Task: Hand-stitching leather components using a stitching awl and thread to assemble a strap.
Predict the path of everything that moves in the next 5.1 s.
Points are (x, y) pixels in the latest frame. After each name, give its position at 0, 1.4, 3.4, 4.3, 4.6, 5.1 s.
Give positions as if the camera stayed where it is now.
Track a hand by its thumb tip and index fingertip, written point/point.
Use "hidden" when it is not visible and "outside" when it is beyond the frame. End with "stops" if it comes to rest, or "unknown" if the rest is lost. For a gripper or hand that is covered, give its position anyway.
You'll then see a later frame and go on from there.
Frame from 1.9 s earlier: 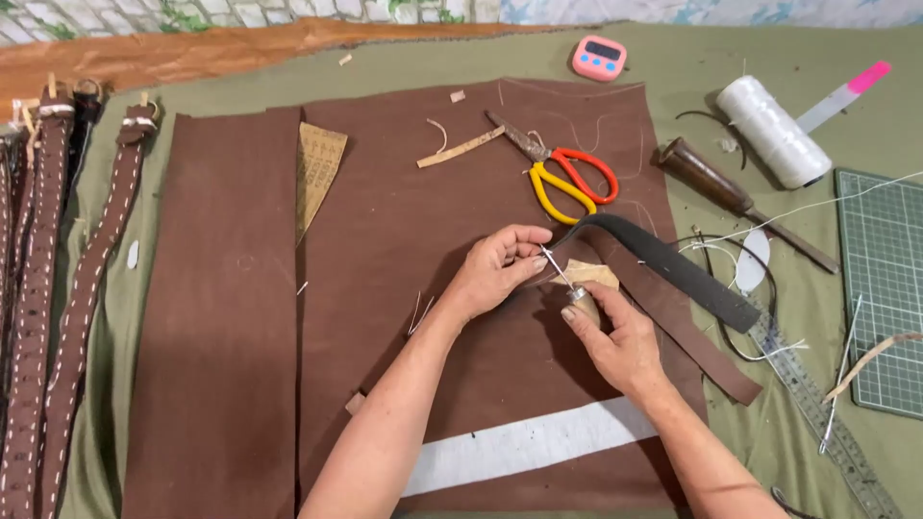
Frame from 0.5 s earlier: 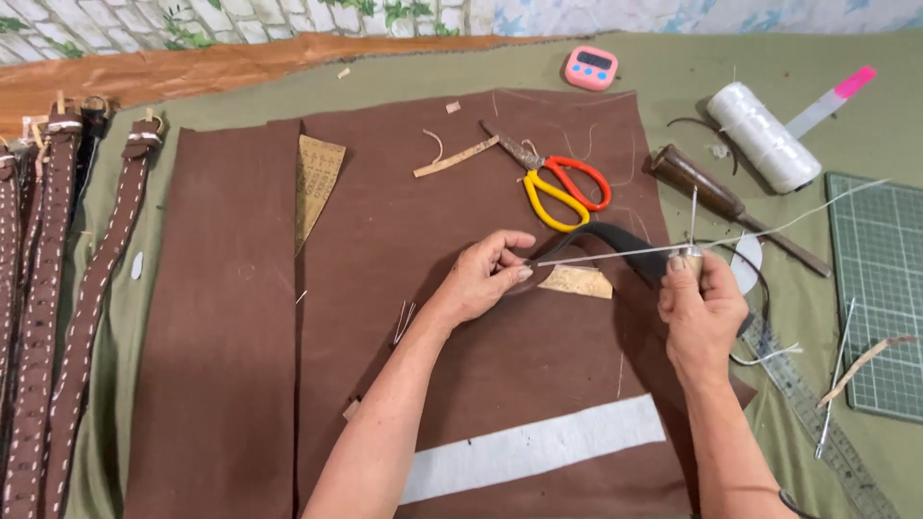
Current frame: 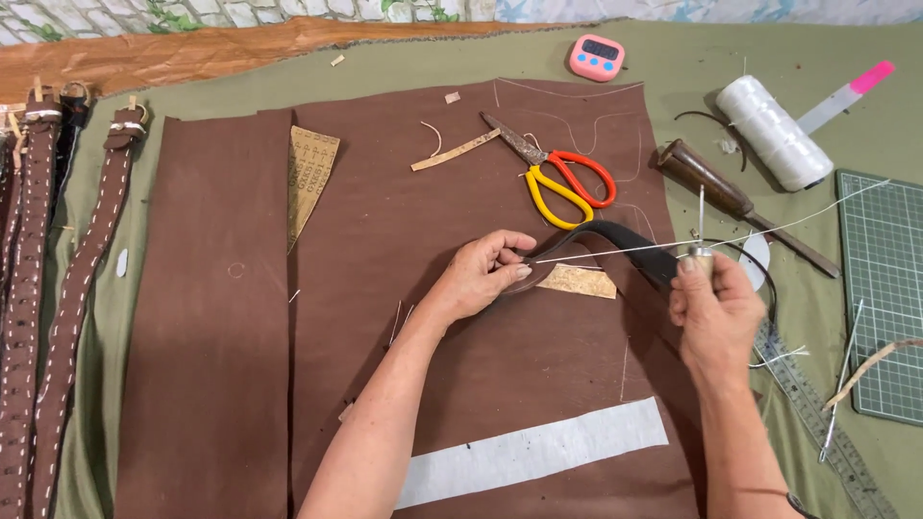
brown leather strap with dark backing: (565, 242) (502, 237) (498, 243) (485, 244) (496, 249) (497, 248)
wooden-handled stitching awl: (698, 259) (760, 269) hidden (663, 355) (706, 409) (630, 290)
length of white stitching thread: (635, 249) (606, 268) (649, 278) (577, 301) (516, 397) (511, 388)
left hand: (523, 272)/(531, 247) (465, 247)/(469, 238) (462, 246)/(467, 240) (460, 243)/(462, 251) (465, 247)/(467, 253) (463, 248)/(470, 241)
right hand: (684, 263)/(691, 254) (719, 258)/(740, 272) (880, 276)/(880, 237) (655, 385)/(694, 386) (704, 453)/(679, 385) (610, 302)/(632, 299)

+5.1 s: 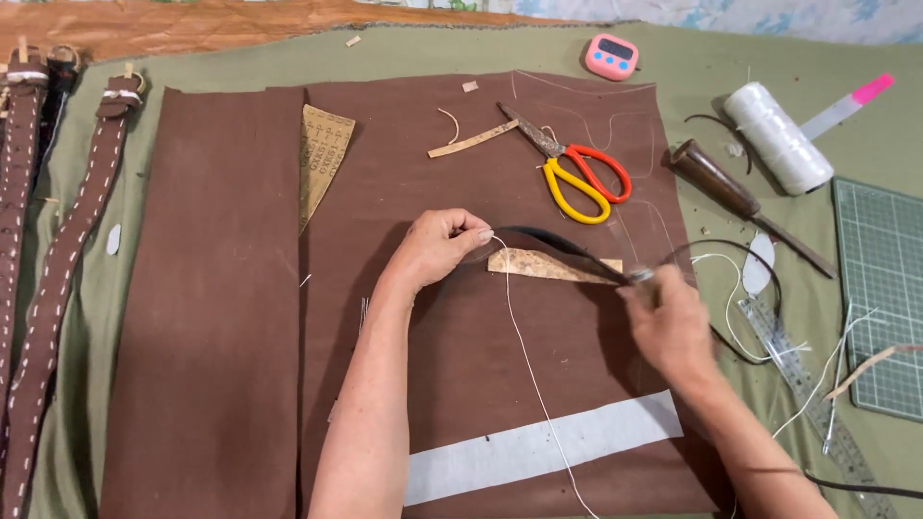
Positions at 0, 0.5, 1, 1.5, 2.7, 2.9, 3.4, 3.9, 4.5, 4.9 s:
brown leather strap with dark backing: (519, 236) (552, 251) (552, 236) (563, 235) (556, 239) (558, 238) (558, 233) (574, 233) (613, 252) (627, 268)
wooden-handled stitching awl: (642, 284) (679, 234) (548, 295) (567, 267) (586, 296) (586, 300) (588, 298) (594, 293) (603, 296) hidden
length of white stitching thread: (534, 378) (532, 370) (532, 367) (537, 376) (527, 374) (530, 371) (535, 367) (540, 367) (557, 375) (562, 378)
left hand: (485, 235)/(491, 229) (529, 276)/(535, 256) (522, 262)/(527, 251) (530, 265)/(533, 251) (526, 253)/(534, 250) (530, 244)/(536, 246) (531, 238)/(539, 238) (547, 242)/(555, 243) (585, 254)/(593, 257) (603, 271)/(608, 260)
right hand: (622, 296)/(644, 293) (638, 236)/(666, 240) (526, 308)/(534, 290) (540, 276)/(551, 268) (588, 309)/(582, 286) (586, 311)/(581, 290) (587, 312)/(584, 293) (593, 306)/(592, 281) (589, 305)/(591, 283) (666, 281)/(618, 220)

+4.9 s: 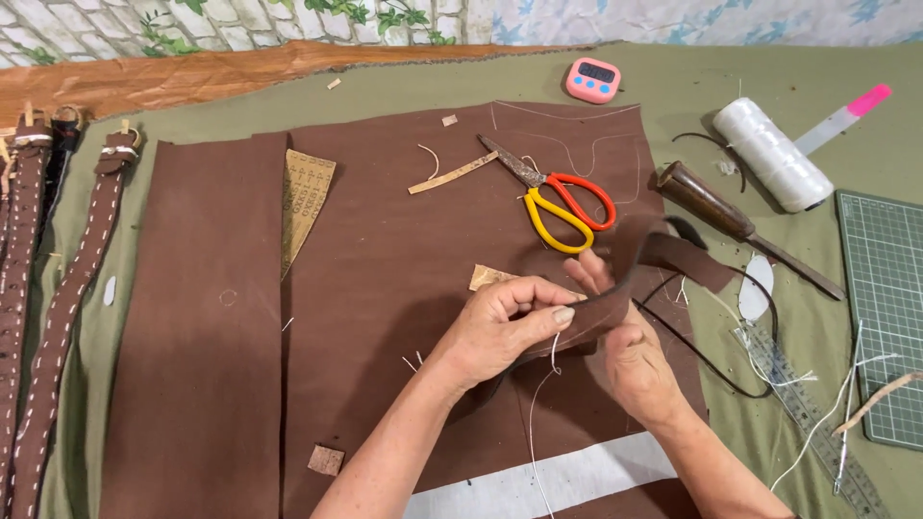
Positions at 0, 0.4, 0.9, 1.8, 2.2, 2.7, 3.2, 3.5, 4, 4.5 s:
brown leather strap with dark backing: (598, 313) (620, 288) (632, 290) (640, 290) (642, 296) (642, 302) (645, 307) (653, 300) (657, 294) (648, 309)
left hand: (572, 317)/(579, 304) (580, 319)/(586, 310) (579, 319)/(571, 328) (583, 309)/(566, 341) (583, 312)/(562, 346) (580, 315)/(561, 346) (579, 320)/(564, 348) (589, 318)/(574, 344) (602, 329)/(577, 341) (590, 332)/(579, 349)
right hand: (636, 329)/(590, 260) (608, 300)/(581, 282) (606, 298)/(585, 297) (612, 299)/(590, 297) (610, 302)/(588, 302) (611, 308)/(591, 305) (612, 308)/(591, 302) (621, 301)/(598, 300) (630, 298)/(590, 301) (613, 302)/(577, 304)

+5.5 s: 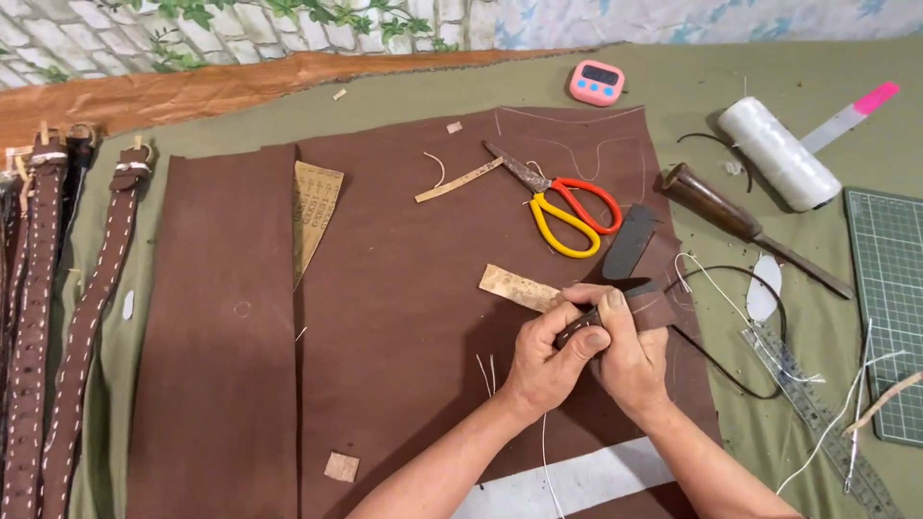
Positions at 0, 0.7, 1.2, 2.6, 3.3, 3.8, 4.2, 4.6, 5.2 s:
brown leather strap with dark backing: (645, 307) (645, 318) (627, 345) (593, 281) (570, 291) (557, 301) (558, 297) (557, 298) (549, 303)
length of white stitching thread: (545, 454) (543, 434) (580, 422) (546, 412) (524, 382) (503, 397) stops
left hand: (602, 327)/(585, 346) (596, 340)/(586, 347) (559, 295)/(564, 285) (553, 298)/(543, 286) (510, 271)/(516, 280) (506, 270)/(507, 277) stops
right hand: (612, 296)/(571, 298) (608, 307)/(579, 313) (662, 276)/(614, 311) (576, 284)/(571, 319) (573, 308)/(569, 317) (565, 324)/(564, 301) (569, 322)/(567, 309) (561, 318)/(556, 321) (554, 325)/(548, 313)

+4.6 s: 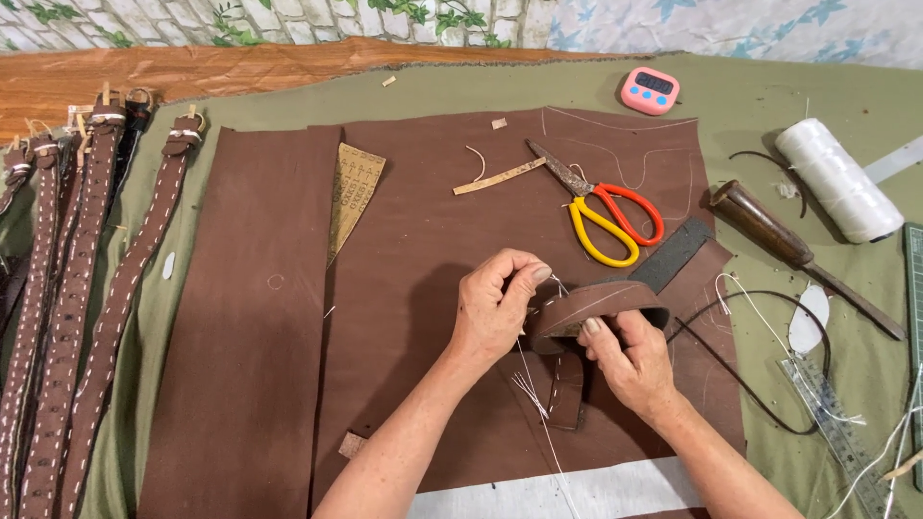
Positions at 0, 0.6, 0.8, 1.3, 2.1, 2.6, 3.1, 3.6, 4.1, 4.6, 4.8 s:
brown leather strap with dark backing: (591, 303) (583, 307) (588, 303) (594, 305) (600, 310) (598, 313) (608, 299) (600, 306) (602, 311) (612, 323) (616, 326)
wooden-handled stitching awl: (603, 329) (599, 334) (601, 331) (610, 332) (600, 345) (594, 347) (603, 340) (593, 344) (595, 351) (610, 368) (612, 368)
length of white stitching thread: (534, 392) (529, 391) (533, 399) (532, 399) (541, 411) (537, 408) (553, 375) (572, 395) (568, 419) (556, 418) (556, 417)
left hand: (544, 266)/(544, 273) (544, 266)/(540, 276) (551, 271)/(543, 274) (558, 287)/(554, 288) (572, 307)/(563, 299) (570, 312)/(569, 311) (533, 272)/(549, 288) (551, 288)/(569, 281) (587, 323)/(566, 336) (594, 323)/(569, 336) (597, 326)/(576, 337)
right hand: (594, 324)/(588, 327) (586, 330)/(580, 317) (584, 325)/(585, 305) (605, 332)/(607, 318) (609, 327)/(597, 338) (604, 329)/(597, 344) (615, 317)/(603, 338) (598, 328)/(590, 339) (598, 332)/(589, 345) (612, 344)/(603, 376) (613, 348)/(605, 382)

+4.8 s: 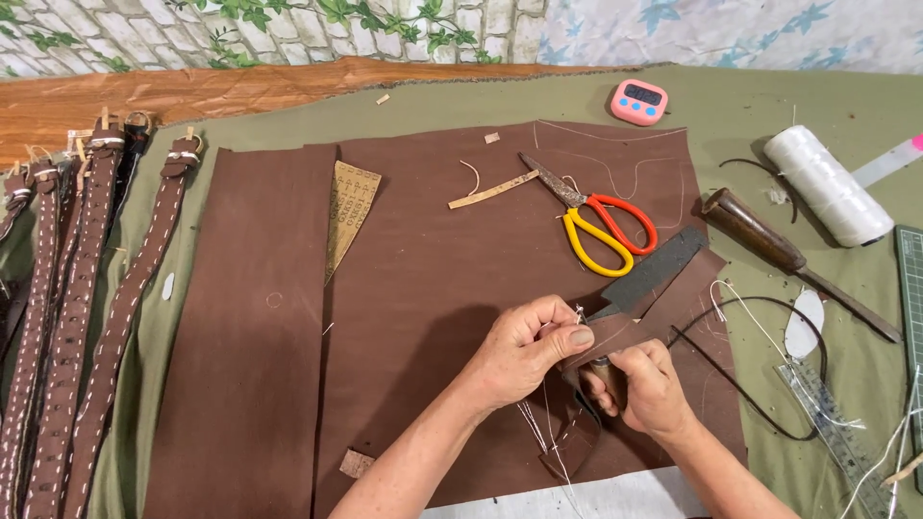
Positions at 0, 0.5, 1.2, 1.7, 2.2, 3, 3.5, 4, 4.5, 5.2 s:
wooden-handled stitching awl: (607, 375) (605, 374) (605, 374) (601, 373) (606, 368) (588, 357) (587, 364) (598, 362) (593, 359) (600, 371)
length of white stitching thread: (552, 425) (554, 424) (557, 423) (557, 422) (555, 421) (565, 430) (568, 432) (569, 435) (556, 439) (561, 478)
left hand: (590, 333)/(569, 345) (585, 331)/(568, 343) (579, 325)/(565, 341) (576, 323)/(562, 340) (572, 320)/(560, 339) (566, 327)/(551, 329) (572, 337)/(570, 338) (574, 341)/(567, 336) (577, 336)/(555, 349) (575, 319)/(564, 349)
right hand: (608, 354)/(601, 389) (610, 355)/(605, 387) (605, 352)/(602, 386) (611, 354)/(604, 368) (613, 352)/(606, 339) (596, 351)/(582, 367) (595, 357)/(581, 381) (580, 360)/(588, 335) (586, 362)/(584, 354) (602, 355)/(577, 377)

